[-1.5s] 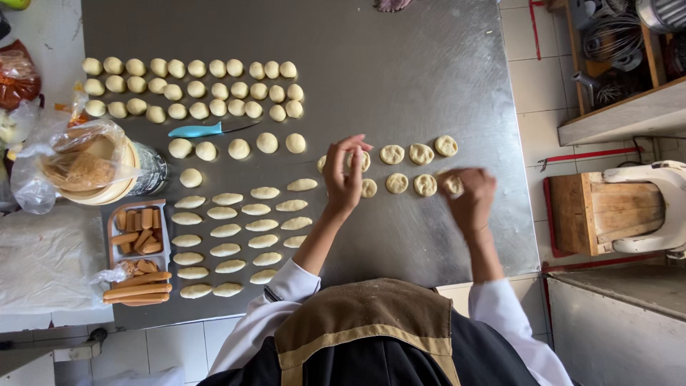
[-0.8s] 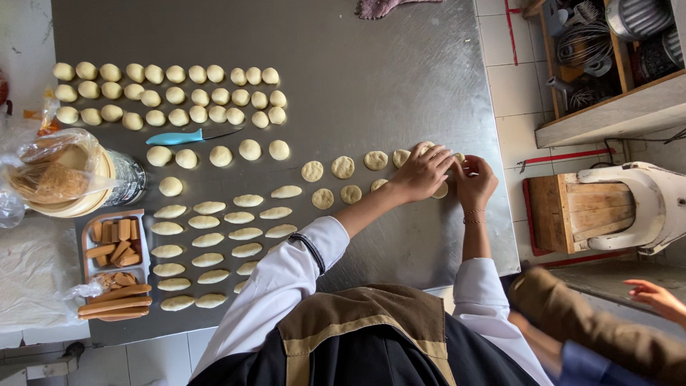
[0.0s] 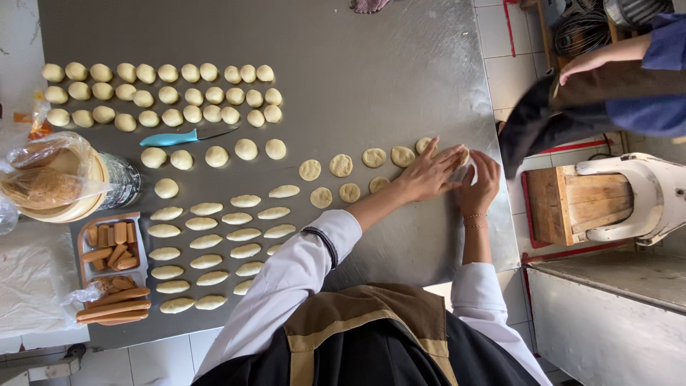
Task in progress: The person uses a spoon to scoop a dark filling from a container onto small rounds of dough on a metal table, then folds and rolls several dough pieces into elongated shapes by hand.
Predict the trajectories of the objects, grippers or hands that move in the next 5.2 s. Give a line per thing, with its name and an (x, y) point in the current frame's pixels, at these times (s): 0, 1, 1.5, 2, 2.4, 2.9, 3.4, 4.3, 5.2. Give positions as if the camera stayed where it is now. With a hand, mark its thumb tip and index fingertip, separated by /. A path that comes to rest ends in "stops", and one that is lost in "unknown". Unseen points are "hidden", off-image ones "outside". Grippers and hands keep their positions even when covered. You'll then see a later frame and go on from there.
clear plastic bag of brown filling: (49, 180) (49, 180) (49, 180) (64, 175) outside (5, 284) outside stops
round cream tub lid: (89, 193) (89, 193) (89, 193) (89, 193) (89, 193) (89, 193) (89, 193) (69, 182) (58, 190)
small round of dough: (463, 155) (452, 156) (411, 155) stops
left hand: (459, 188)/(464, 157) (443, 196)/(444, 155) (94, 218)/(25, 200) (70, 197)/(49, 139) (5, 195)/outside (35, 281)/outside (28, 231)/outside (86, 212)/outside (87, 214)/outside
right hand: (471, 166)/(473, 153) (444, 165)/(451, 140) (256, 171)/(255, 146) (168, 203)/(156, 174) (185, 196)/(179, 169) (138, 196)/(124, 168) (68, 146)/(83, 137) (24, 135)/(82, 142) outside/(43, 152)

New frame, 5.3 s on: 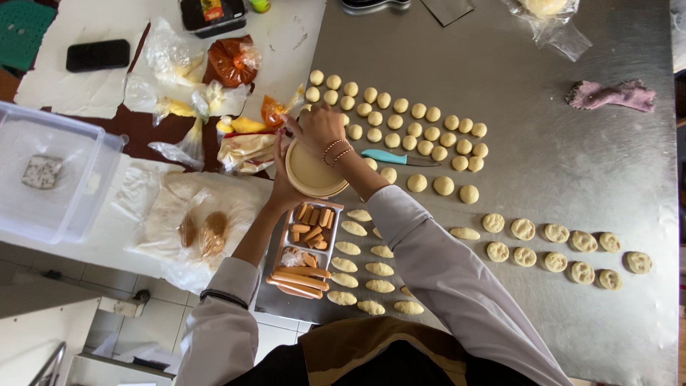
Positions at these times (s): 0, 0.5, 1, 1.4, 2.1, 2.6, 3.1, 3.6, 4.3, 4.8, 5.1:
round cream tub lid: (316, 165) (318, 173) (317, 173) (314, 171) (353, 105) (357, 115) stops
small pink measuring spoon: hidden hidden hidden hidden (309, 180) (306, 180) (320, 164) (325, 159) (333, 152) (480, 183) (511, 198)
left hand: (326, 196)/(280, 135) (326, 199)/(306, 148) (326, 195)/(305, 148) (324, 197)/(304, 148) (321, 202)/(298, 153) (269, 197)/(251, 180) (287, 205)/(279, 194) (306, 206)/(291, 182) (312, 211)/(304, 192) (459, 231)/(452, 205) (508, 240)/(492, 199)
right hand: (280, 118)/(308, 128) (281, 123)/(313, 139) (278, 126)/(309, 141) (276, 116)/(303, 129) (328, 127)/(347, 126) (309, 161)/(303, 152) (311, 161)/(317, 148) (328, 172)/(332, 173) (342, 148)/(344, 157) (491, 182)/(485, 188) (523, 201)/(514, 204)

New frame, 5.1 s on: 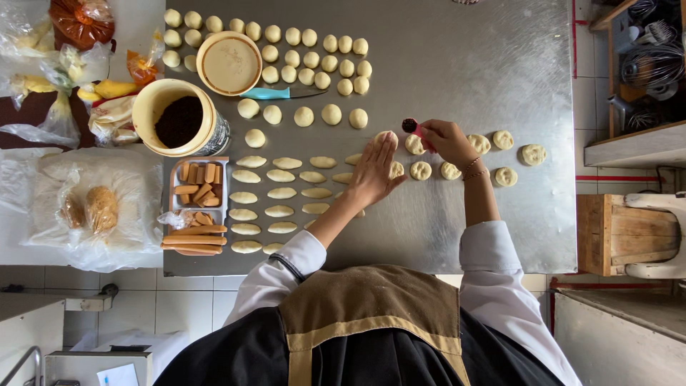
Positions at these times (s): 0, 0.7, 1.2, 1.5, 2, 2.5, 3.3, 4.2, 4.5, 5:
small pink measuring spoon: (417, 130) (404, 132) (396, 136) (396, 134) (421, 129) (410, 162) (401, 162) (240, 129) (180, 116) (309, 104)
left hand: (411, 174)/(393, 135) (403, 178)/(384, 143) (401, 176)/(383, 144) (400, 174)/(380, 143) (413, 190)/(401, 161) (412, 217)/(398, 174) (405, 211)/(394, 175) (232, 173)/(179, 164) (235, 172)/(182, 164) (345, 176)/(320, 146)
right hand: (422, 131)/(417, 136) (412, 133)/(407, 133) (405, 137)/(401, 135) (407, 137)/(402, 133) (429, 132)/(426, 128) (418, 165)/(416, 160) (412, 172)/(409, 165) (189, 119)/(189, 120) (184, 108)/(177, 114) (318, 105)/(312, 103)

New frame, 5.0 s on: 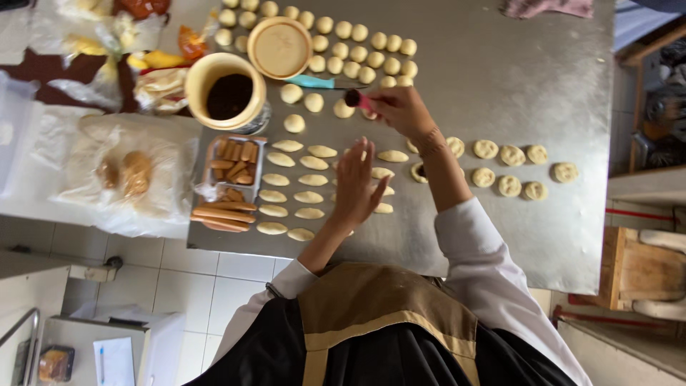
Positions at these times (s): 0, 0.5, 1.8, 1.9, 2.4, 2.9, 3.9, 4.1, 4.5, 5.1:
small pink measuring spoon: (360, 101) (496, 142) (473, 145) (474, 144) (483, 160) (480, 153) (480, 154) (479, 170) (473, 170) (270, 90)
left hand: (388, 176)/(368, 143) (481, 186)/(461, 145) (482, 187)/(462, 156) (480, 189)/(459, 159) (494, 224)/(472, 177) (488, 224)/(474, 180) (483, 219)/(463, 182) (479, 223)/(460, 187) (479, 222)/(459, 186) (409, 217)/(395, 193)
right hand: (372, 102)/(365, 99) (505, 146)/(499, 140) (481, 147)/(478, 141) (481, 148)/(479, 141) (492, 161)/(488, 155) (486, 160)/(480, 162) (484, 162)/(480, 162) (487, 176)/(485, 173) (485, 181)/(484, 176) (296, 99)/(286, 93)

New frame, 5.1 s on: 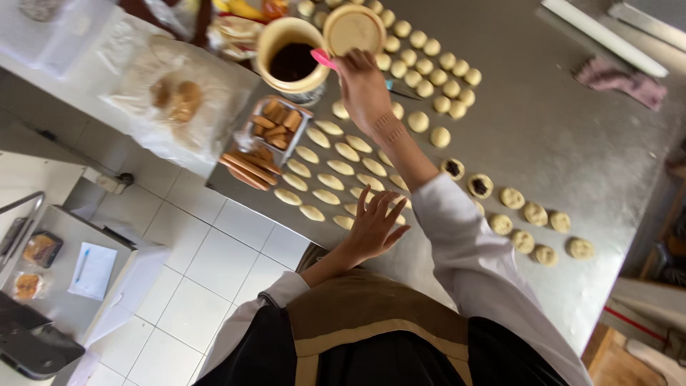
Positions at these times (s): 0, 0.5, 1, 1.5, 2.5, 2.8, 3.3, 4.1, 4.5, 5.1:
small pink measuring spoon: (323, 58) (284, 66) (369, 74) (519, 188) (534, 202) (526, 200) (530, 197) (515, 218) (512, 221) (504, 215)
left hand: (409, 226)/(404, 199) (368, 210)/(364, 189) (401, 226)/(406, 202) (487, 236)/(492, 199) (511, 244)/(507, 202) (512, 244)/(508, 199) (509, 240)/(500, 201) (494, 264)/(498, 220) (492, 265)/(499, 222) (483, 262)/(485, 222)
right hand: (343, 76)/(336, 66) (287, 65)/(288, 63) (382, 80)/(374, 74) (525, 197)/(522, 190) (544, 210)/(541, 202) (534, 208)/(533, 197) (534, 206)/(533, 197) (524, 228)/(524, 218) (521, 230)/(520, 219) (513, 232)/(510, 218)

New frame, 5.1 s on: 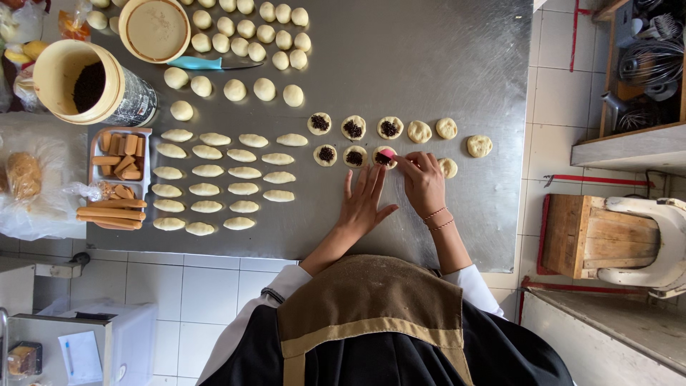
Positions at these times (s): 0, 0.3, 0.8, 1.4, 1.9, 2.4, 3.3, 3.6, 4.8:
small pink measuring spoon: (389, 155) (392, 134) (102, 76) (106, 91) (247, 80) (459, 124) (474, 130) (466, 131) (433, 124)
left hand: (398, 206)/(381, 168) (386, 203)/(366, 167) (280, 202)/(257, 177) (239, 204)/(216, 182) (316, 197)/(308, 169) (434, 162)/(421, 120) (442, 169)/(427, 125) (441, 171)/(427, 131) (438, 173)/(417, 136)
right hand: (405, 167)/(394, 156) (406, 152)/(397, 137) (140, 84)/(114, 77) (118, 80)/(109, 84) (262, 81)/(252, 77) (471, 129)/(464, 122) (487, 135)/(479, 130) (477, 135)/(470, 129) (446, 134)/(441, 124)

